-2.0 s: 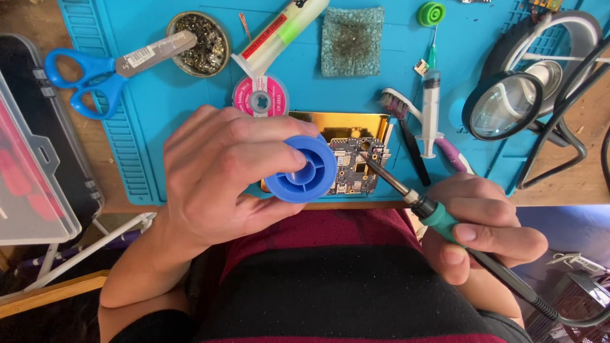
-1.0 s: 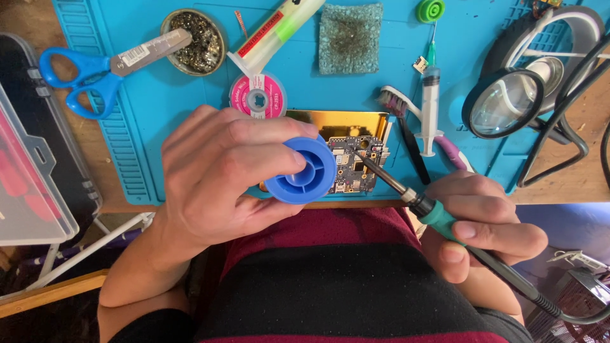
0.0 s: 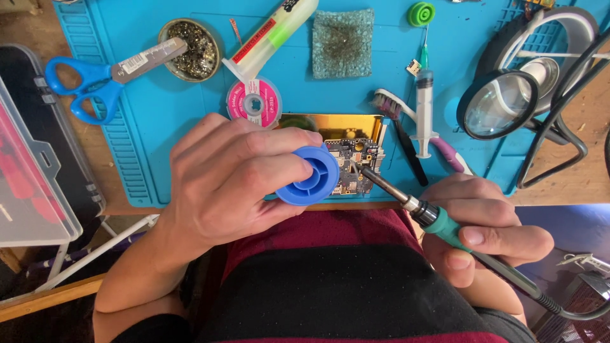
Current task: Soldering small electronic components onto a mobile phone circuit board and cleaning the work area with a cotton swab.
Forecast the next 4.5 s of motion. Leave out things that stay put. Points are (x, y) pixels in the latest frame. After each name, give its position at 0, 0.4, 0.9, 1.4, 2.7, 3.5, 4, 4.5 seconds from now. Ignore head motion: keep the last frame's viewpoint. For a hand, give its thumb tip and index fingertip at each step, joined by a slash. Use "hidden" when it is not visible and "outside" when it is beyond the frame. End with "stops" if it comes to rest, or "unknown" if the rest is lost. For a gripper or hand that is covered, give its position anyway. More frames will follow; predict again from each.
blue solder wire spool: (307, 175) (298, 170) (296, 167) (296, 167) (293, 170) (290, 170) (292, 171) (302, 178)
soldering iron with green grip: (443, 225) (443, 217) (433, 215) (433, 214) (447, 216) (437, 216) (437, 216) (456, 229)
left hand: (334, 189)/(306, 163) (326, 185)/(295, 156) (324, 180)/(292, 155) (323, 179)/(293, 155) (320, 183)/(287, 157) (318, 182)/(286, 157) (321, 181)/(287, 156) (325, 186)/(300, 164)
right hand: (463, 252)/(484, 238) (461, 244)/(482, 232) (452, 243)/(471, 229) (451, 243)/(470, 229) (469, 242)/(490, 231) (456, 235)/(481, 230) (458, 237)/(479, 229) (481, 260)/(505, 244)

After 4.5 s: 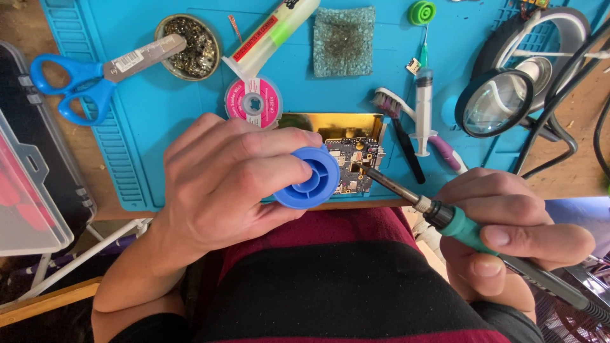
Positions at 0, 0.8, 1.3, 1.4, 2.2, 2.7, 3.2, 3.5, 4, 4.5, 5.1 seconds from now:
soldering iron with green grip: (461, 227) (458, 226) (458, 221) (453, 218) (440, 214) (440, 214) (433, 215) (433, 214) (438, 214) (432, 213) (436, 207)
left hand: (330, 186)/(305, 164) (331, 188)/(303, 167) (325, 184)/(299, 162) (327, 185)/(299, 160) stops
right hand: (487, 257)/(510, 240) (482, 253)/(504, 238) (482, 253)/(502, 234) (481, 245)/(499, 231) (461, 237)/(480, 227) (461, 239)/(483, 227) (456, 241)/(475, 227) (453, 238)/(474, 226) (457, 240)/(482, 228) (454, 237)/(474, 224) (458, 238)/(479, 221)

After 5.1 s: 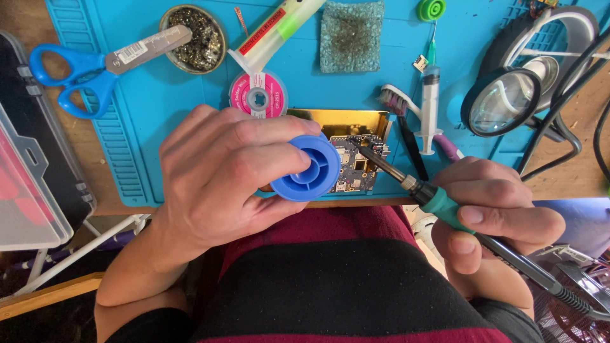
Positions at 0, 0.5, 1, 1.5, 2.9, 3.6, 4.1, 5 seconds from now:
blue solder wire spool: (306, 168) (307, 168) (307, 167) (308, 168) (309, 168) (308, 168) (308, 169) (191, 186)
soldering iron with green grip: (442, 206) (448, 210) (452, 207) (450, 206) (445, 207) (450, 210) (445, 209) (489, 227)
left hand: (332, 178)/(302, 155) (335, 181)/(302, 155) (331, 179)/(303, 155) (332, 180)/(305, 156) (333, 180)/(305, 156) (334, 178)/(305, 155) (333, 181)/(305, 156) (227, 181)/(158, 172)
right hand: (464, 236)/(486, 220) (474, 238)/(494, 221) (477, 235)/(496, 221) (475, 232)/(494, 217) (469, 236)/(488, 220) (474, 236)/(496, 223) (469, 236)/(489, 221) (494, 258)/(505, 243)

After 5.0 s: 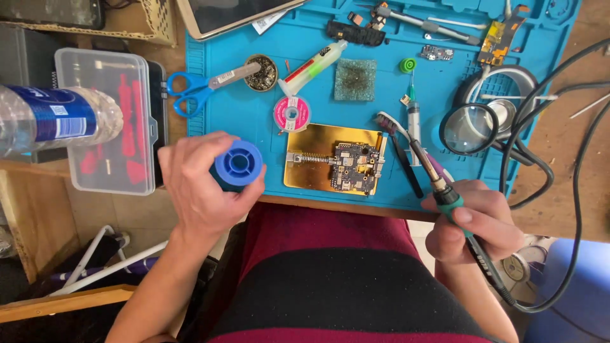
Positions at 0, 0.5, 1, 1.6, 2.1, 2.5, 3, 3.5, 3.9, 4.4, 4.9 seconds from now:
blue solder wire spool: (237, 166) (231, 136) stops
soldering iron with green grip: (451, 204) (459, 201) (475, 205) (495, 195) (478, 192) (452, 187) (443, 178) (455, 190) (428, 193) (456, 186) (439, 180)
pink and white desoldering wick spool: (292, 113) (292, 113) (308, 121) (327, 175) (332, 191) (324, 175) (315, 198) (302, 215) (303, 224) (281, 171) (308, 193)
left hand: (263, 163)/(224, 142) (274, 123)/(291, 122) (315, 125)/(316, 123) (324, 195)/(316, 170) (331, 206)/(322, 173) (356, 196)/(345, 169) (366, 202)/(359, 191) (341, 196)/(356, 204) (346, 189)/(347, 193) (326, 180)/(310, 177) (353, 190)/(344, 187)
right hand: (457, 229)/(464, 217) (458, 242)/(451, 213) (472, 248)/(476, 218) (426, 221)/(494, 221) (415, 210)/(479, 222) (395, 212)/(447, 211) (392, 211)/(448, 204) (389, 227)/(456, 216) (379, 210)/(422, 213) (403, 205)/(450, 207) (383, 193)/(433, 199)

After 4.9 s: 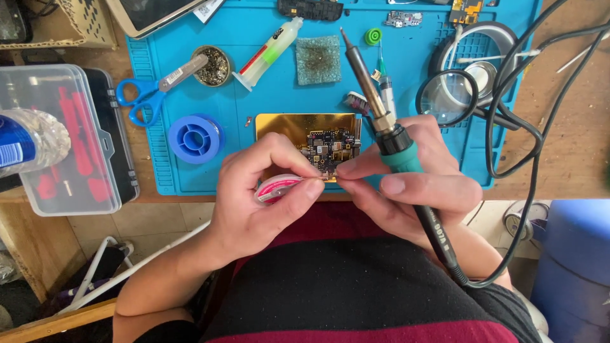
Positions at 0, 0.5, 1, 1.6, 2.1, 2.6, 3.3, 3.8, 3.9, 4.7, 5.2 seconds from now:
soldering iron with green grip: (403, 161) (446, 152) (422, 192) (391, 190) (387, 187) (385, 188) (384, 187) (390, 188) (390, 189) (384, 188) (382, 187)
pink and white desoldering wick spool: (279, 188) (288, 185) (300, 168) (297, 167) stops
left hand: (319, 182)/(310, 179) (301, 152)/(313, 155) (301, 137)/(305, 147) (301, 128)/(300, 147) (300, 127)/(295, 151) (296, 128)/(297, 150) (299, 127)/(299, 148) (298, 128)/(301, 146) stops
right hand: (350, 181)/(394, 185) (436, 172)/(440, 170) (424, 216)/(446, 194) (394, 205)/(407, 190) (388, 204)/(400, 189) (387, 203)/(396, 188) (386, 203)/(396, 188) (391, 205)/(402, 191) (391, 206)/(401, 191) (384, 203)/(398, 190) (383, 203)/(397, 188)

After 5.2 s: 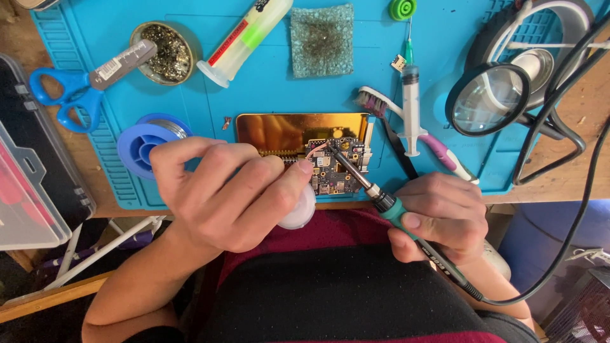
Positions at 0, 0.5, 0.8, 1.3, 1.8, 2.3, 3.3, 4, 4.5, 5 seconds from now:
soldering iron with green grip: (396, 212) (393, 213) (392, 211) (397, 214) (396, 214) (393, 213) (392, 212) (399, 214) (414, 223) (398, 216)
left hand: (296, 156)/(298, 172) (297, 153)/(294, 176) (299, 154)/(298, 173) (300, 154)/(299, 172) (298, 153)/(298, 170) (296, 156)/(303, 169) (300, 155)/(305, 167) (299, 157)/(306, 168) (302, 168)/(312, 170) (304, 155)/(306, 169)
right hand: (396, 233)/(414, 218) (391, 233)/(406, 218) (390, 231)/(409, 218) (394, 234)/(412, 220) (395, 234)/(416, 222) (392, 234)/(407, 220) (392, 231)/(408, 220) (397, 233)/(415, 223) (420, 244)/(444, 231) (401, 237)/(417, 221)

